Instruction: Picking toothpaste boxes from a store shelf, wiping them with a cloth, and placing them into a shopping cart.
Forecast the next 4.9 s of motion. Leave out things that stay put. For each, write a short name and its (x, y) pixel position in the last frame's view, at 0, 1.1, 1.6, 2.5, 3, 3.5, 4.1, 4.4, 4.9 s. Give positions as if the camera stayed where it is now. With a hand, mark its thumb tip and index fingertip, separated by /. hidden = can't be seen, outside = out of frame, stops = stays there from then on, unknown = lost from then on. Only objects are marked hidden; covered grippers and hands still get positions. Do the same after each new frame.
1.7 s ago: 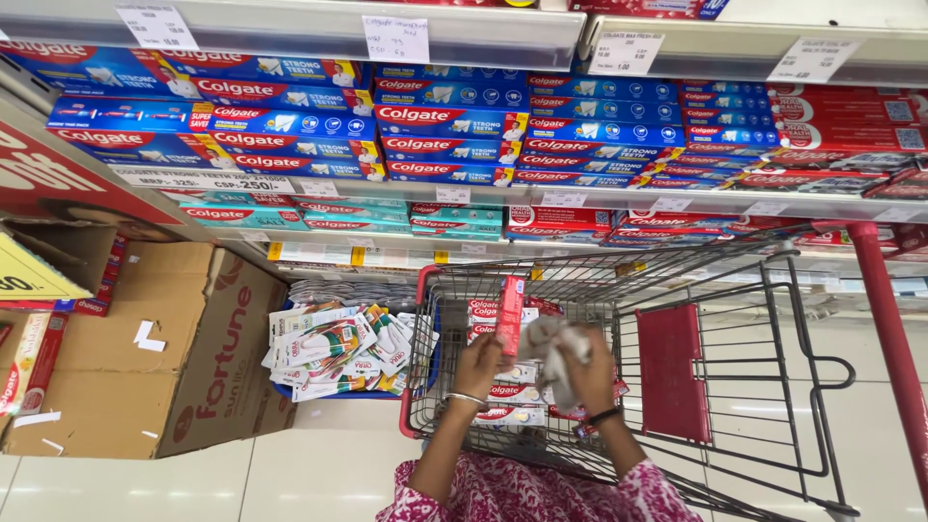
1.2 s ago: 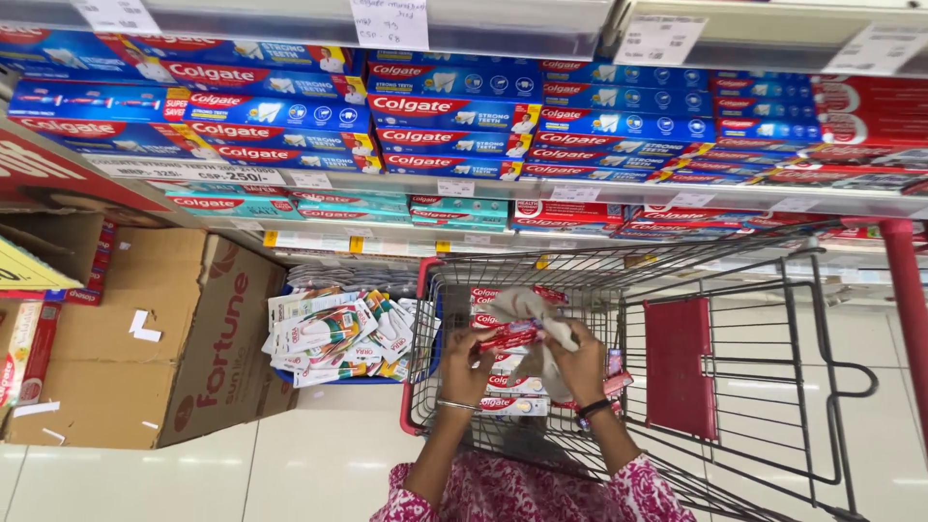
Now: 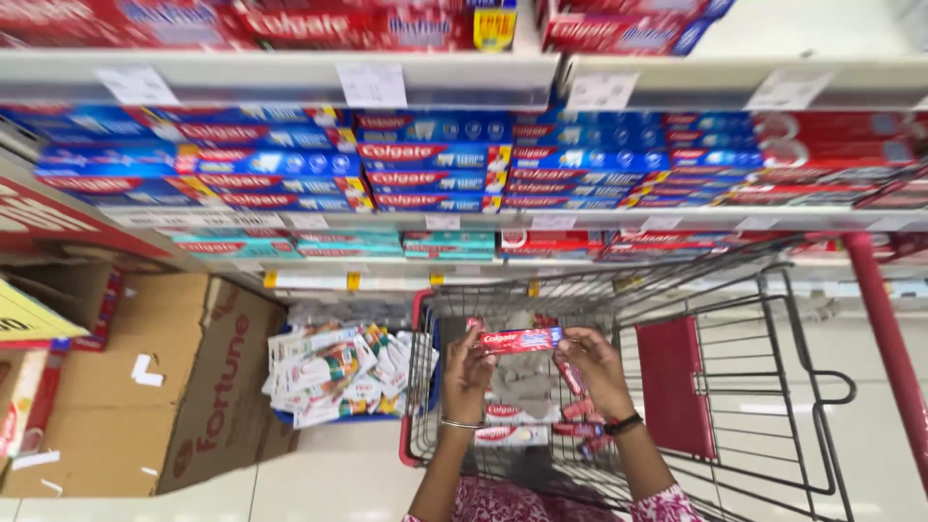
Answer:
grey cloth: (522, 371) (522, 371) (522, 371) (522, 371) (522, 371) (522, 371) (522, 371) (520, 336) (507, 351)
small red and blue toothpaste box: (521, 341) outside outside outside hidden hidden hidden hidden hidden
small red and blue toothpaste box: hidden hidden hidden hidden hidden hidden (588, 406) (507, 367) (479, 341)
left hand: (496, 361)/(480, 325) outside outside outside (576, 364)/(576, 359) (572, 416)/(574, 409) (591, 425)/(576, 420) (518, 386)/(518, 373) (483, 357)/(476, 333)
right hand: (566, 346)/(565, 333) outside outside outside (657, 336)/(654, 324) (593, 423)/(599, 403) (603, 371)/(601, 365) (523, 373)/(522, 353) (501, 387)/(505, 370)

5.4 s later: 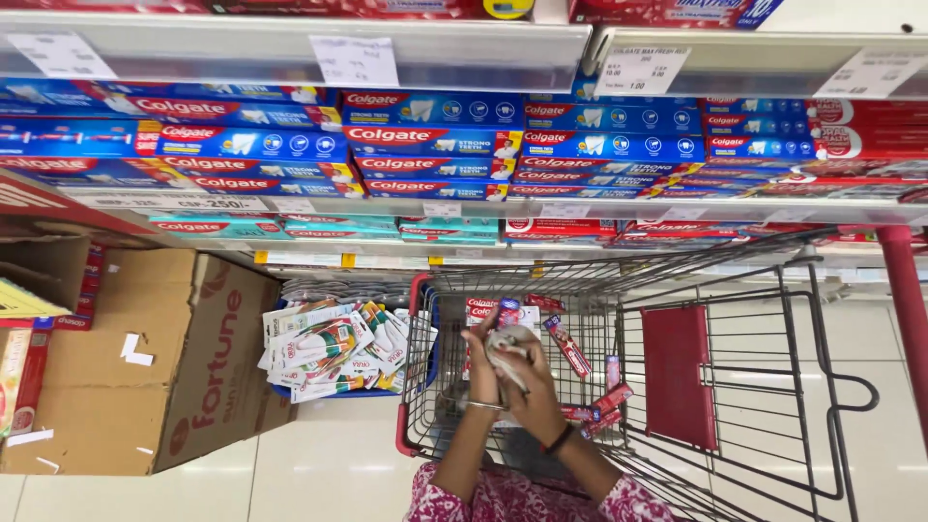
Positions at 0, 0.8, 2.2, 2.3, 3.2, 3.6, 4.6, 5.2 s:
grey cloth: (510, 355) (548, 368) (544, 385) (519, 421) (519, 413) (521, 399) (512, 338) (521, 333)
small red and blue toothpaste box: (505, 316) (530, 338) (529, 337) (533, 330) (503, 331) (498, 336) (482, 362) (511, 335)
left hand: (464, 331)/(497, 309) (516, 339)/(522, 320) (513, 341)/(520, 332) (505, 337)/(512, 319) (488, 333)/(507, 331) (485, 342)/(497, 334) (478, 362)/(482, 343) (497, 338)/(489, 320)
right hand: (501, 371)/(493, 353) (558, 339)/(568, 318) (552, 355)/(568, 332) (521, 379)/(533, 354) (523, 383)/(519, 361) (515, 404)/(514, 373) (510, 370)/(500, 353) (551, 331)/(543, 319)

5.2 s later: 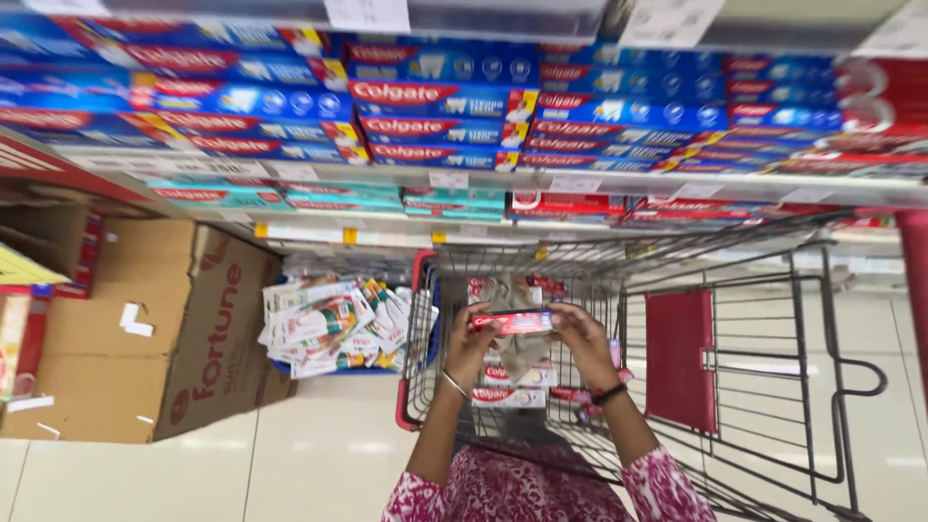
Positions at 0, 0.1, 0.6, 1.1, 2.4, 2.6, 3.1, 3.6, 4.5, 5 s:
grey cloth: (519, 345) (519, 345) (519, 345) (519, 345) (519, 345) (519, 345) (519, 345) (519, 345) (478, 382) (501, 391)
small red and blue toothpaste box: (512, 322) (527, 306) (674, 118) outside hidden hidden hidden hidden hidden hidden
small red and blue toothpaste box: hidden hidden hidden hidden hidden hidden (574, 418) (590, 376) (491, 338) (499, 323)
left hand: (497, 324)/(490, 305) (502, 312)/(480, 285) (570, 169)/(573, 96) outside (665, 175)/(681, 153) (567, 311)/(572, 305) (560, 412)/(561, 402) (588, 393)/(581, 381) (473, 342)/(484, 320) (483, 323)/(500, 308)
right hand: (553, 319)/(545, 306) (573, 304)/(567, 290) (744, 150)/(778, 102) outside (779, 136)/(781, 107) (657, 287)/(653, 281) (575, 414)/(576, 401) (595, 377)/(590, 359) (496, 381)/(491, 364) (514, 365)/(507, 349)

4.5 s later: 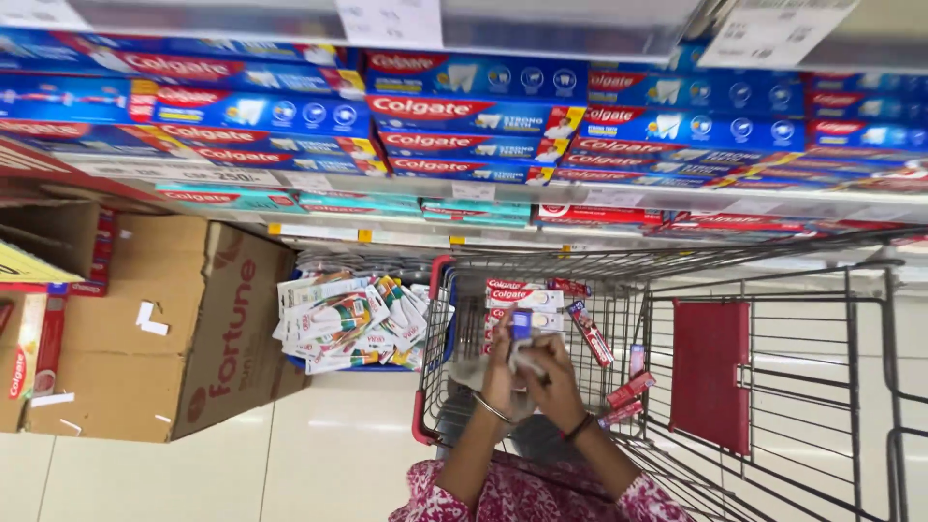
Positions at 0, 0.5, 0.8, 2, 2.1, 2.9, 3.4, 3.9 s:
grey cloth: (508, 374) (533, 381) (550, 377) (541, 386) (574, 323) (578, 394) (561, 354) (525, 355)
small red and blue toothpaste box: (519, 328) (528, 312) (538, 337) (532, 349) (557, 360) (539, 344) (524, 317) (504, 318)
left hand: (500, 331)/(511, 308) (511, 311)/(529, 295) (524, 316)/(529, 295) (527, 341)/(522, 309) (548, 353)/(545, 322) (516, 327)/(542, 322) (535, 329)/(525, 314) (504, 336)/(496, 314)
right hand: (522, 373)/(518, 355) (544, 356)/(536, 340) (555, 354)/(550, 338) (559, 367)/(557, 356) (582, 335)/(577, 312) (592, 353)/(589, 339) (574, 333)/(568, 318) (537, 363)/(536, 331)

